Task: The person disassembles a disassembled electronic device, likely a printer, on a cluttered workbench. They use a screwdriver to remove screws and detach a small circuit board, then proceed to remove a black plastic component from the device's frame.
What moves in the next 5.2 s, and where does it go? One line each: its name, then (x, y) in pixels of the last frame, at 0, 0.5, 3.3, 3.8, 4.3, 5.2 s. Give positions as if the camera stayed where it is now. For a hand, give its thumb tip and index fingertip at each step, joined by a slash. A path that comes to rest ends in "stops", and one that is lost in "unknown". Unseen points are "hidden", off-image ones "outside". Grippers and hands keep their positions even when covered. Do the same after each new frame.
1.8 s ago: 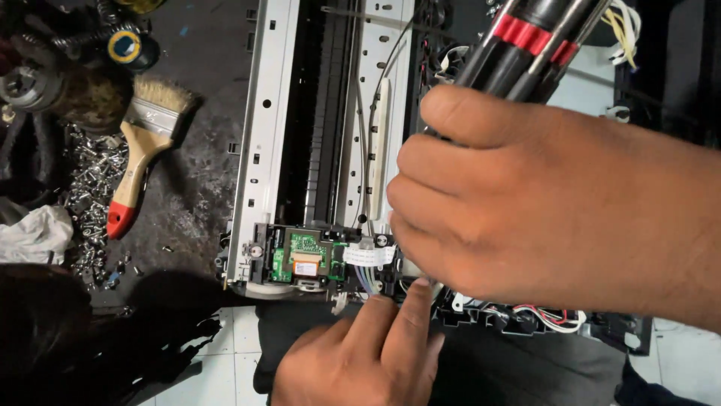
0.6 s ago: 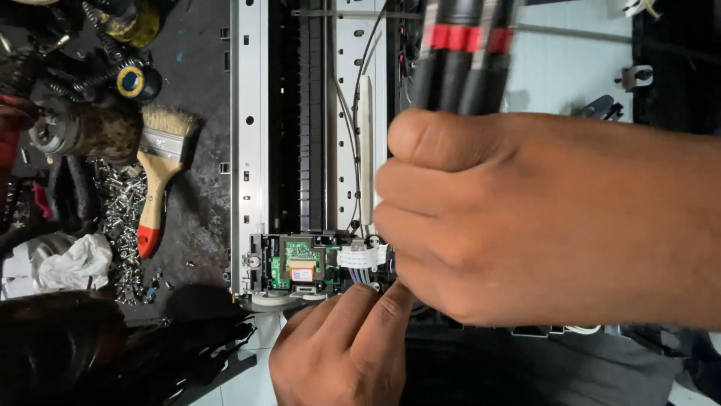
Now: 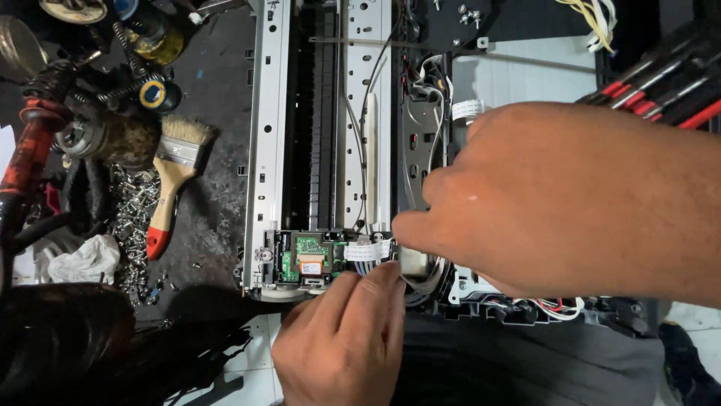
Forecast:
red and black multi-bit screwdriver: (636, 99) (618, 86) hidden (538, 125) (492, 231) (430, 218)
left hand: (396, 267)/(393, 262) (370, 268)/(371, 271) (352, 226)/(358, 249) (355, 228)/(352, 265) (291, 282)/(297, 323) (363, 309)/(335, 299)
right hand: (491, 219)/(493, 230) (520, 231)/(490, 252) unknown

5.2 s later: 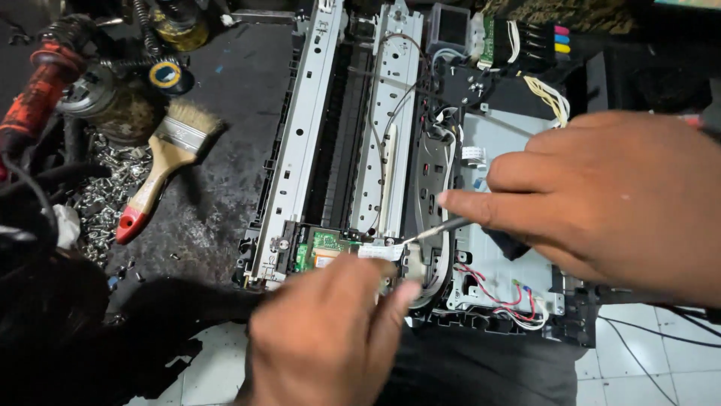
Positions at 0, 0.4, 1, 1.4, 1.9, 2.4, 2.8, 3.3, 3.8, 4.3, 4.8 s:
red and black multi-bit screwdriver: (462, 222) (662, 161) (426, 208) (409, 200) (399, 207) (411, 216) (415, 217) (418, 218) (419, 223) (528, 203) (677, 176)
left hand: (421, 283)/(386, 277) (434, 285)/(392, 293) (399, 284)/(373, 278) (392, 284)/(375, 258) (391, 282)/(376, 258) (379, 258)/(380, 254) (367, 258)/(386, 256) (379, 261)/(387, 237) (365, 256)/(387, 234) (364, 263)/(383, 241) (379, 262)/(389, 233)
right hand: (528, 215)/(456, 200) (543, 241)/(449, 232) (437, 261)/(454, 260) (428, 241)/(440, 251) (445, 249)/(432, 250) (450, 234)/(452, 248) (451, 226)/(454, 246) (458, 222)/(458, 247) (460, 219)/(462, 253) (480, 215)/(441, 215) (516, 217)/(470, 228)

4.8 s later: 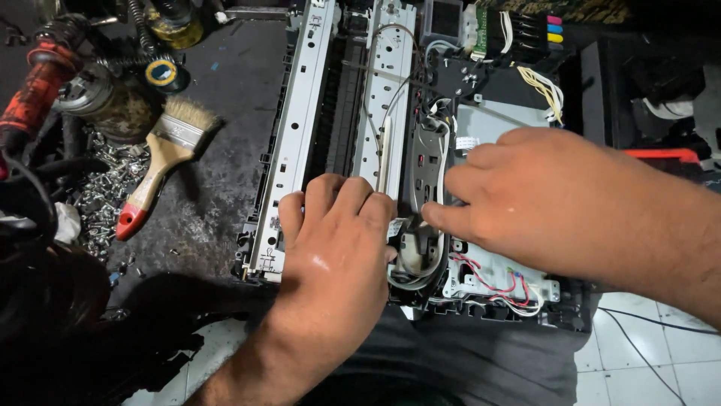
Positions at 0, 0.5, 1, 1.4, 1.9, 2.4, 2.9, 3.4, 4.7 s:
red and black multi-bit screwdriver: (665, 161) hidden hidden hidden hidden (489, 302) (547, 305) (640, 336) (472, 364)
left hand: (374, 253)/(383, 224) (375, 253)/(382, 231) (374, 253)/(382, 228) (372, 255)/(384, 215) (379, 249)/(392, 223) (376, 245)/(392, 222) (381, 248)/(392, 221) (388, 245)/(393, 218) (387, 219)/(415, 215)
right hand: (509, 207)/(464, 218) (469, 211)/(464, 222) (465, 233)/(458, 238) (467, 205)/(480, 229) (483, 234)/(472, 241) (428, 232)/(431, 210) (481, 198)/(430, 183) (621, 220)/(613, 183) (423, 269)/(445, 270)

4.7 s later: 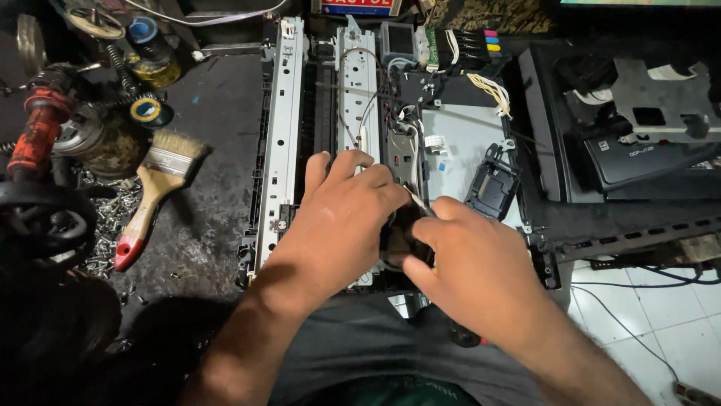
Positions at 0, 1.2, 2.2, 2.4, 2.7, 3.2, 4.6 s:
red and black multi-bit screwdriver: (465, 335) (466, 323) (462, 321) (459, 323) (456, 325) (492, 329) (551, 280)
left hand: (372, 217)/(396, 210) (363, 228)/(404, 212) (367, 233)/(402, 209) (370, 234)/(400, 199) (371, 234)/(392, 186) (318, 248)/(321, 198) (397, 228)/(395, 185)
right hand: (410, 258)/(429, 256) (416, 243)/(429, 257) (423, 236)/(448, 249) (425, 230)/(449, 249) (426, 226)/(428, 239) (469, 237)/(448, 216) (564, 233)/(515, 189)

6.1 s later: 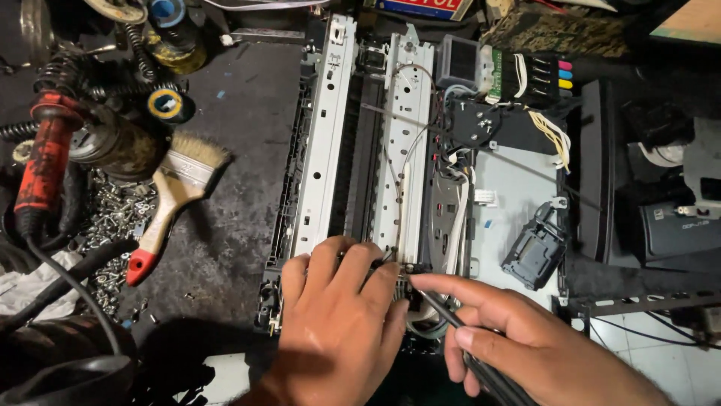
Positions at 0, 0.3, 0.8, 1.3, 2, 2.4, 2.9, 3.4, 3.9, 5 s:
red and black multi-bit screwdriver: (496, 381) (472, 387) outside outside outside (634, 361) (680, 349) (629, 315) (577, 283) hidden
left hand: (405, 301)/(395, 264) (403, 303)/(394, 263) (400, 301)/(397, 260) (387, 287)/(396, 264) (429, 310)/(408, 251) (441, 330)/(422, 268) (431, 317)/(419, 267) (389, 325)/(398, 300) (370, 336)/(374, 300) (345, 309)/(337, 285)
right hand: (452, 324)/(413, 277) (437, 328)/(408, 272) (424, 332)/(407, 251) (415, 336)/(409, 251) (459, 324)/(436, 251) (602, 266)/(562, 205) (601, 249)/(537, 199) (638, 241)/(630, 215) (584, 235)/(571, 223) (568, 302)/(560, 286)

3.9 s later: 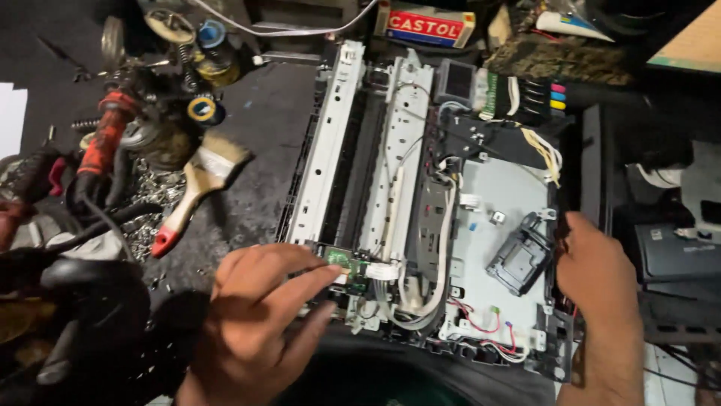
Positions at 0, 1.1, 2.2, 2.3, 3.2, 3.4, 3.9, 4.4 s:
left hand: (331, 302)/(337, 269) (322, 289)/(314, 263) (221, 251)/(255, 239) (299, 268)/(303, 265) (301, 266)/(308, 262) (299, 266)/(308, 259) (305, 276)/(322, 263) (304, 263)/(324, 248)
right hand: (574, 254)/(563, 242) (543, 311)/(536, 295) (347, 283)/(340, 281) (345, 281)/(338, 280) (339, 277)/(336, 278) (343, 282)/(337, 279) (363, 290)/(360, 262) (371, 284)/(366, 276)

